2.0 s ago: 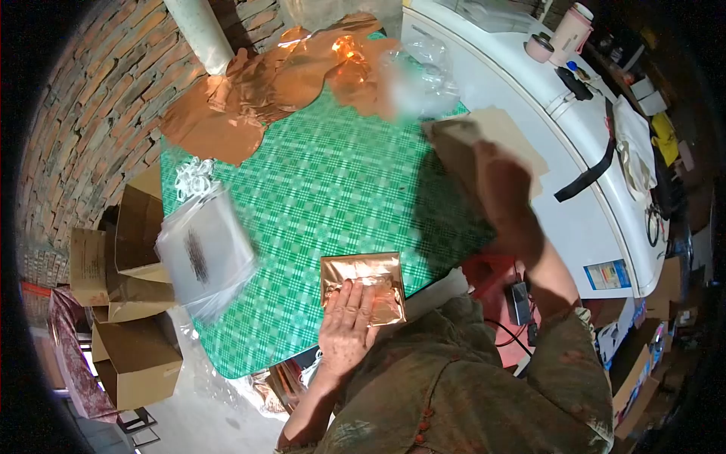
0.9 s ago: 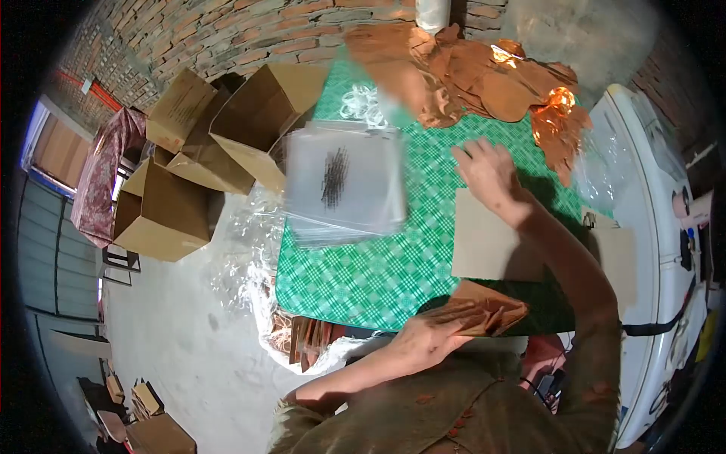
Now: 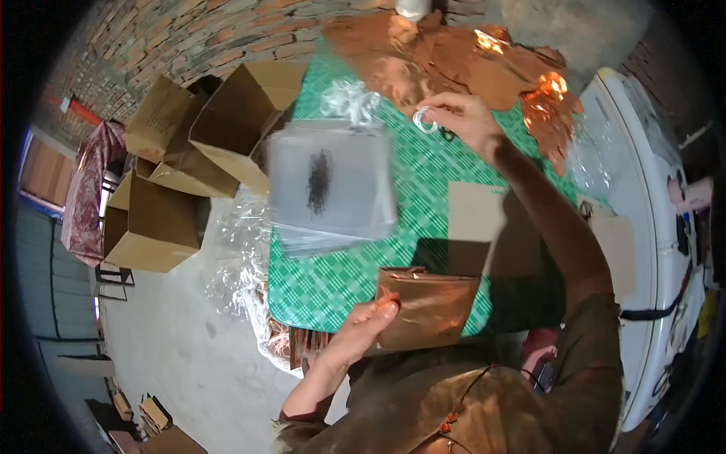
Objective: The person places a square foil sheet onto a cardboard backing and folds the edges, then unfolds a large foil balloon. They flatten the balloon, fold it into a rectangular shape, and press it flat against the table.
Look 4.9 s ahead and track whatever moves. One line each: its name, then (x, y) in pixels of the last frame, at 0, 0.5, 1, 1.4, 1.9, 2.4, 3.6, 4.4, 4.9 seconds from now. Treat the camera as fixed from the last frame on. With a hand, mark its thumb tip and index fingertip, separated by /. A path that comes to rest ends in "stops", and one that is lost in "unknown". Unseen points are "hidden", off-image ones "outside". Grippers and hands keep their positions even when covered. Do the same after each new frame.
folded copper foil balloon: (424, 309) (468, 287) (509, 243) (513, 225) (501, 219) (506, 224) (505, 247) (491, 288) (488, 288)
beige cardboard backing card: (493, 229) (493, 229) (493, 229) (493, 229) (493, 229) (493, 229) (494, 245) (486, 285) (488, 286)
small white ribbon coil: (427, 119) (506, 221) hidden hidden hidden hidden hidden hidden hidden
left hand: (387, 305)/(400, 306) (451, 262)/(447, 276) (524, 212)/(508, 215) (509, 185)/(497, 190) (489, 181)/(478, 192) (489, 182)/(476, 169) (510, 266)/(514, 228) (482, 283)/(494, 247) (446, 286)/(456, 271)
right hand: (426, 114)/(416, 106) (514, 215)/(510, 205) (533, 201)/(524, 206) (538, 192)/(536, 206) (532, 191)/(534, 201) (531, 192)/(533, 200) (528, 224)/(530, 210) (477, 289)/(503, 245) (475, 288)/(497, 246)

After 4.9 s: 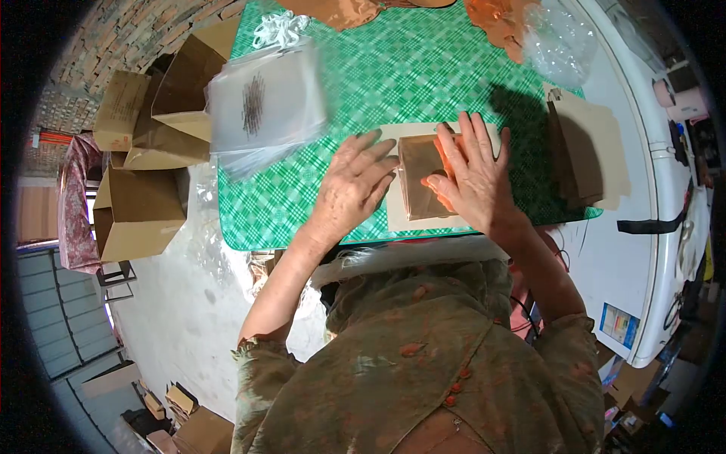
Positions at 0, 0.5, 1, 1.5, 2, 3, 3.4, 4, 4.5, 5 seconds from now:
left hand: (388, 178)/(395, 159) (391, 197)/(397, 181) (393, 203)/(400, 179) (395, 204)/(400, 176) (395, 207)/(401, 176) (400, 207)/(406, 176) stops
right hand: (428, 181)/(442, 128) (423, 195)/(428, 139) (423, 195)/(429, 140) (422, 196)/(428, 141) (423, 196)/(427, 141) (421, 200)/(417, 151) (421, 199)/(415, 148) (423, 217)/(419, 164) (420, 226)/(410, 199) (412, 230)/(411, 201)

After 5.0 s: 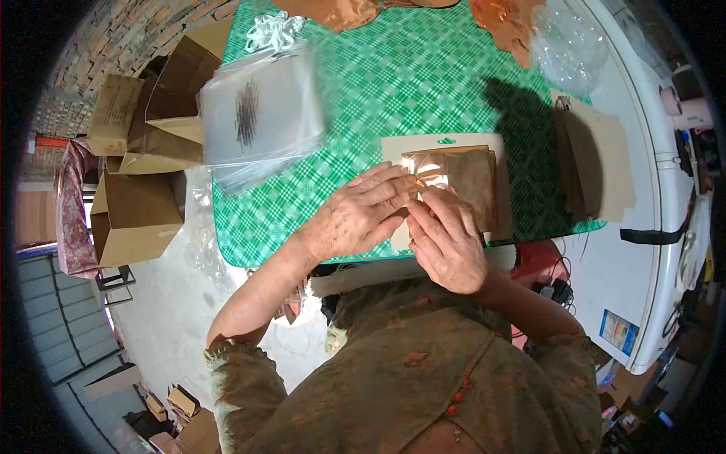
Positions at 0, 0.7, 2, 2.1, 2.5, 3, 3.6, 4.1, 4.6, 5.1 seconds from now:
folded copper foil balloon: (449, 191) (457, 189) (465, 191) stops
left hand: (400, 223)/(411, 193) (428, 176)/(434, 156) (477, 208)/(479, 157) (477, 210)/(479, 158) (475, 214)/(479, 164) (475, 215)/(479, 165) (476, 218)/(484, 166) (476, 219)/(484, 170) stops
right hand: (414, 247)/(414, 218) (416, 245)/(416, 220) (501, 197)/(506, 164) (498, 196)/(503, 164) (496, 194)/(499, 161) (517, 175)/(514, 151) (507, 158)/(497, 142) (505, 160)/(499, 139) (494, 151)/(493, 139) (488, 148)/(490, 141)

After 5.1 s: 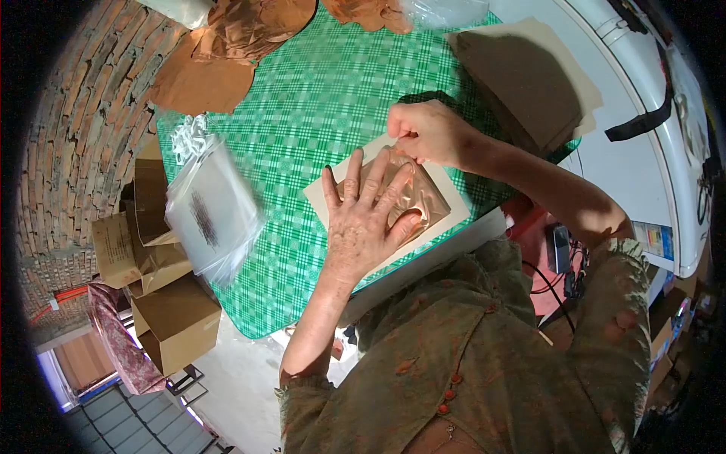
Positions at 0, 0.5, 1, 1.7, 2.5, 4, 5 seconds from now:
right hand: (397, 143)/(397, 134) (397, 145)/(397, 139) (436, 185)/(426, 163) (443, 180)/(423, 160) (445, 196)/(424, 168) (448, 206)/(423, 174) (462, 221)/(444, 202)

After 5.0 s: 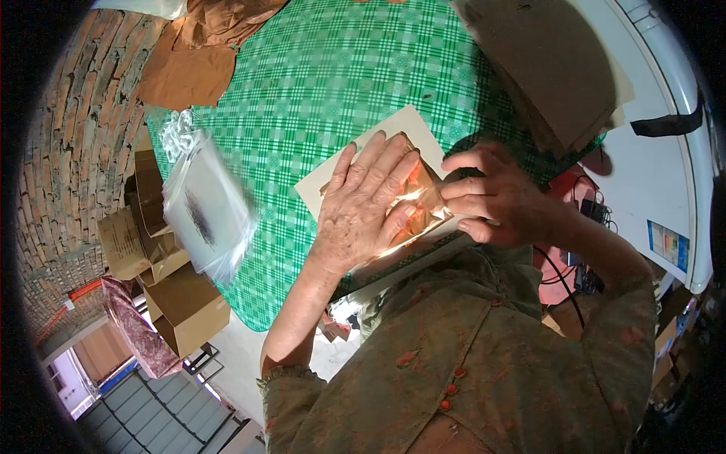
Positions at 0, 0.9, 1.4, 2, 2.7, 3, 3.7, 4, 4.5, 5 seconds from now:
folded copper foil balloon: (386, 200) (382, 202) (379, 215) (376, 211) (383, 206) (385, 207) (411, 237) (407, 243) (430, 206) (415, 197)
beige cardboard backing card: (385, 193) (385, 193) (385, 193) (385, 193) (385, 193) (385, 193) (413, 219) (414, 222) (431, 192) (421, 179)
left hand: (414, 204)/(413, 155) (414, 208)/(413, 158) (408, 212)/(410, 162) (401, 205)/(406, 162) (409, 208)/(407, 158) (416, 215)/(409, 159) (435, 244)/(412, 191) (409, 252)/(383, 188) (218, 198)/(202, 202) (208, 200)/(206, 201)
right hand: (467, 225)/(447, 205) (457, 232)/(444, 215) (404, 233)/(377, 201) (408, 241)/(377, 193) (395, 266)/(376, 254) (399, 270)/(380, 257) (441, 271)/(435, 240) (437, 257)/(428, 235) (452, 254)/(449, 231) (445, 252)/(436, 218)

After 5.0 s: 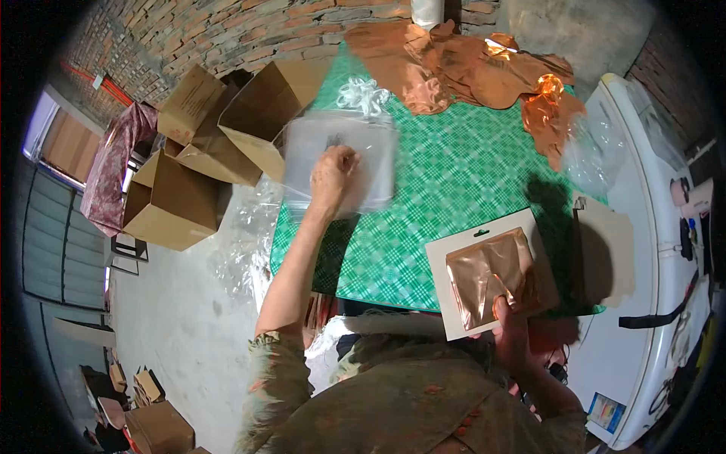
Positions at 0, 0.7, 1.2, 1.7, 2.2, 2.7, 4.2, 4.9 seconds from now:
folded copper foil balloon: (492, 278) (551, 300) (522, 305) (496, 312) (508, 311) (512, 302) (486, 283) (497, 268)
beige cardboard backing card: (491, 274) (551, 296) (524, 301) (496, 311) (503, 309) (505, 302) (484, 280) (495, 265)
clear plastic bag: (344, 166) (461, 213) (456, 211) (454, 225) (455, 221) (457, 220) (455, 205) (467, 206)
left hand: (357, 158)/(353, 158) (467, 265)/(470, 256) (463, 265)/(463, 254) (471, 270)/(465, 267) (472, 267)/(465, 265) (483, 267)/(473, 266) (476, 252)/(480, 239) (503, 257)/(498, 238)
right hand: (484, 323)/(495, 299) (529, 341)/(542, 314) (517, 336)/(514, 326) (508, 328)/(497, 325) (519, 325)/(510, 326) (531, 310)/(521, 318) (489, 303)/(475, 292) (496, 290)/(482, 283)

